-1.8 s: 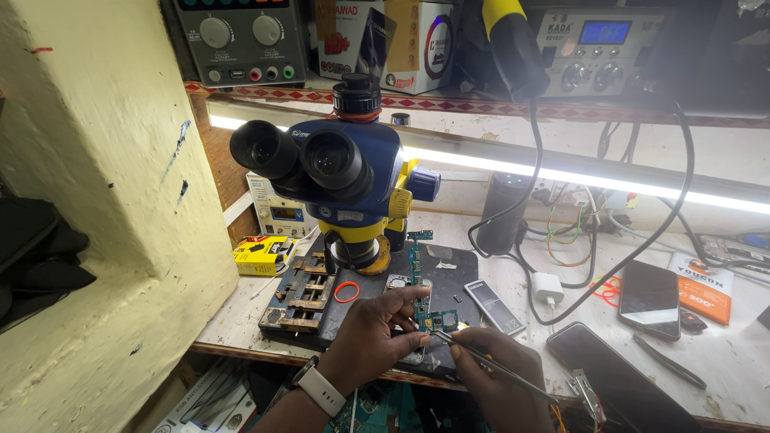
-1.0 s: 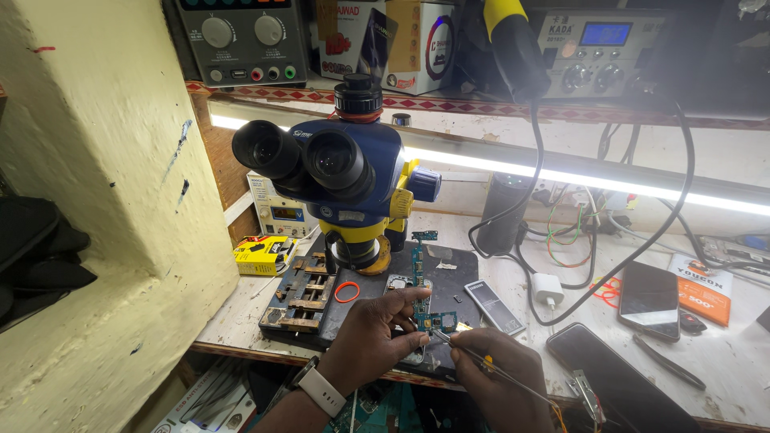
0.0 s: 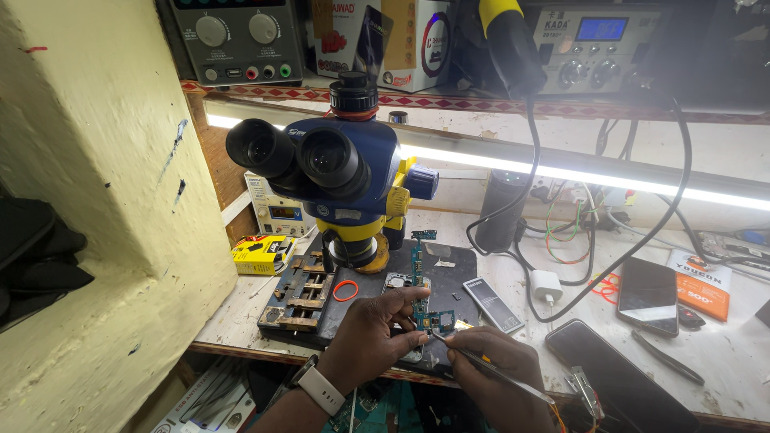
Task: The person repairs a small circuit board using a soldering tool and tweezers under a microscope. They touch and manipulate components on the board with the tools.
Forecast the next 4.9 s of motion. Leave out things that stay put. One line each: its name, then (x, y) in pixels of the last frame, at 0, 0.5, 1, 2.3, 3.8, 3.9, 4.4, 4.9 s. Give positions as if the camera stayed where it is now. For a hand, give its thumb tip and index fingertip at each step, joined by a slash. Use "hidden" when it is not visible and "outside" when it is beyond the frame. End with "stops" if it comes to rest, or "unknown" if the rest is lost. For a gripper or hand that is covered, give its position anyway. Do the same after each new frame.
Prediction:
left hand: (427, 343)/(428, 291) (426, 342)/(428, 290) (427, 342)/(428, 291) (428, 343)/(428, 290) (424, 341)/(418, 270) stops
right hand: (452, 355)/(450, 343) (451, 356)/(447, 343) (455, 354)/(451, 340) (452, 356)/(448, 342) (464, 339)/(468, 326) (459, 342)/(462, 325) (456, 341)/(456, 325) (455, 341)/(455, 326)

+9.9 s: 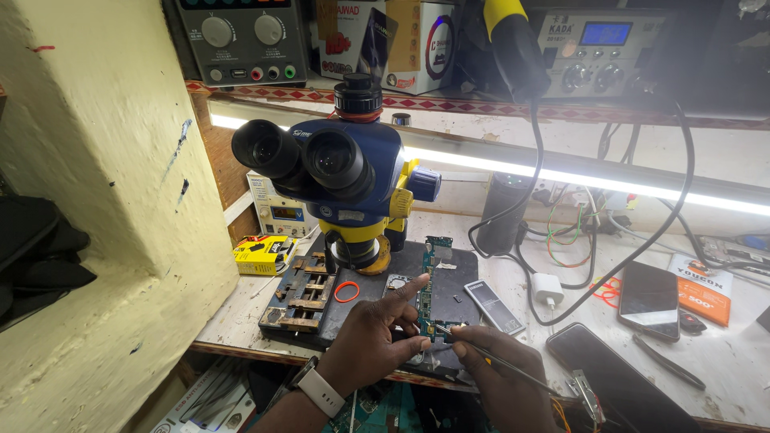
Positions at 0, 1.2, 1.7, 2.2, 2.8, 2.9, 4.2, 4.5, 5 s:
metal tweezers: (497, 360) (493, 361) (493, 362) (493, 362) (491, 358) (491, 356) (468, 378) (462, 380) (479, 378)
right hand: (457, 347)/(455, 330) (456, 353)/(454, 337) (458, 352)/(456, 336) (456, 352)/(454, 335) (456, 350)/(453, 334) (455, 350)/(453, 334) (439, 356)/(443, 336) (438, 358)/(441, 340) (452, 352)/(453, 330)

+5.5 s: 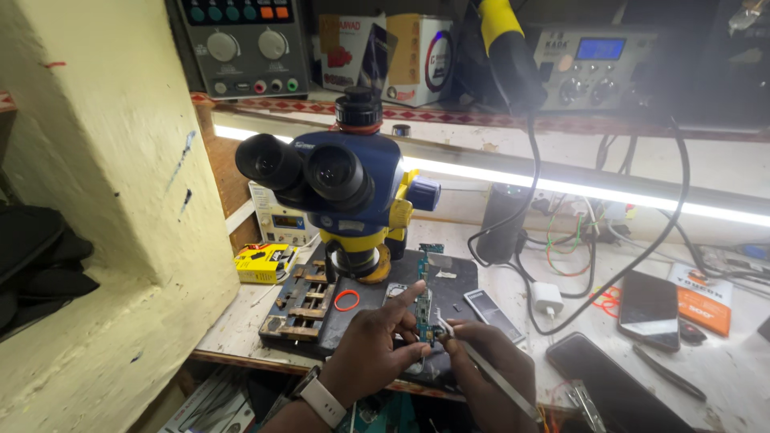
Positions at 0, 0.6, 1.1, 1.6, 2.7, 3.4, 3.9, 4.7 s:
metal tweezers: (487, 369) (480, 371) (479, 375) (475, 378) (473, 380) (473, 377) (478, 376) (479, 356)
left hand: (430, 358)/(423, 281) (426, 356)/(418, 283) (426, 355)/(419, 283) (425, 353)/(419, 285) (426, 352)/(426, 307) (425, 349)/(425, 308) (425, 352)/(425, 309) (417, 345)/(425, 306)
right hand: (452, 345)/(453, 330) (446, 361)/(443, 349) (446, 362)/(442, 353) (446, 361)/(438, 352) (445, 366)/(437, 353) (443, 362)/(437, 349) (444, 357)/(449, 334) (454, 354)/(454, 342)

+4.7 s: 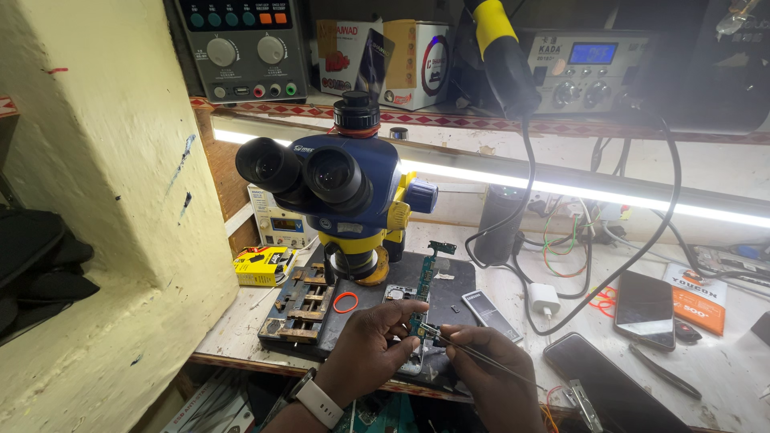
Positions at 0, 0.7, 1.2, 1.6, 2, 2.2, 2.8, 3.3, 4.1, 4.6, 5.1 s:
green phone circuit board: (423, 297) (421, 297) (422, 297) (421, 297) (417, 297) (412, 295) stops
metal tweezers: (479, 355) (484, 355) (483, 354) (484, 356) (484, 359) (483, 366) (477, 377) (476, 378) (465, 390) (453, 393) (458, 392)
left hand: (416, 345)/(424, 306) (420, 345)/(425, 305) (421, 348)/(425, 306) (423, 348)/(425, 306) (423, 348)/(423, 294) (426, 347)/(420, 292) (427, 349)/(419, 306) (426, 347)/(415, 287) stops
right hand: (453, 353)/(454, 341) (455, 351)/(455, 345) (456, 350)/(455, 343) (454, 352)/(454, 343) (450, 354)/(452, 340) (445, 354)/(446, 341) (438, 358)/(440, 342) (437, 358)/(437, 343) (432, 361)/(432, 349) stops

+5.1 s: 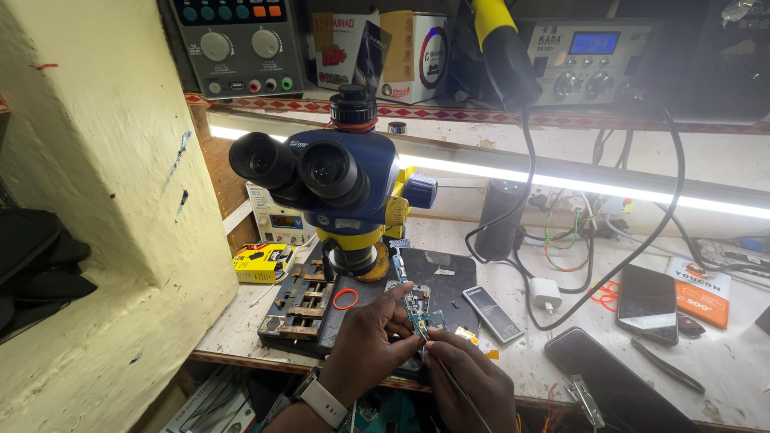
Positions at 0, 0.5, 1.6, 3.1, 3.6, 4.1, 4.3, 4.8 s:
green phone circuit board: (408, 293) (408, 292) (418, 295) (419, 332) (417, 328) (421, 316) stops
metal tweezers: (458, 387) (450, 386) (487, 360) (497, 350) (483, 364) (482, 366) (481, 373) (474, 374)
left hand: (423, 339)/(412, 282) (422, 337)/(412, 281) (419, 342)/(419, 284) (395, 313)/(390, 306) (386, 306)/(383, 300) (388, 303)/(391, 289) (393, 310)/(392, 279) (415, 322)/(399, 282)
right hand: (427, 358)/(429, 346) (428, 359)/(426, 346) (465, 334)/(465, 314) (448, 369)/(455, 328) (435, 390)/(450, 352) (436, 377)/(456, 353) (432, 373)/(455, 349) (425, 374)/(450, 357)

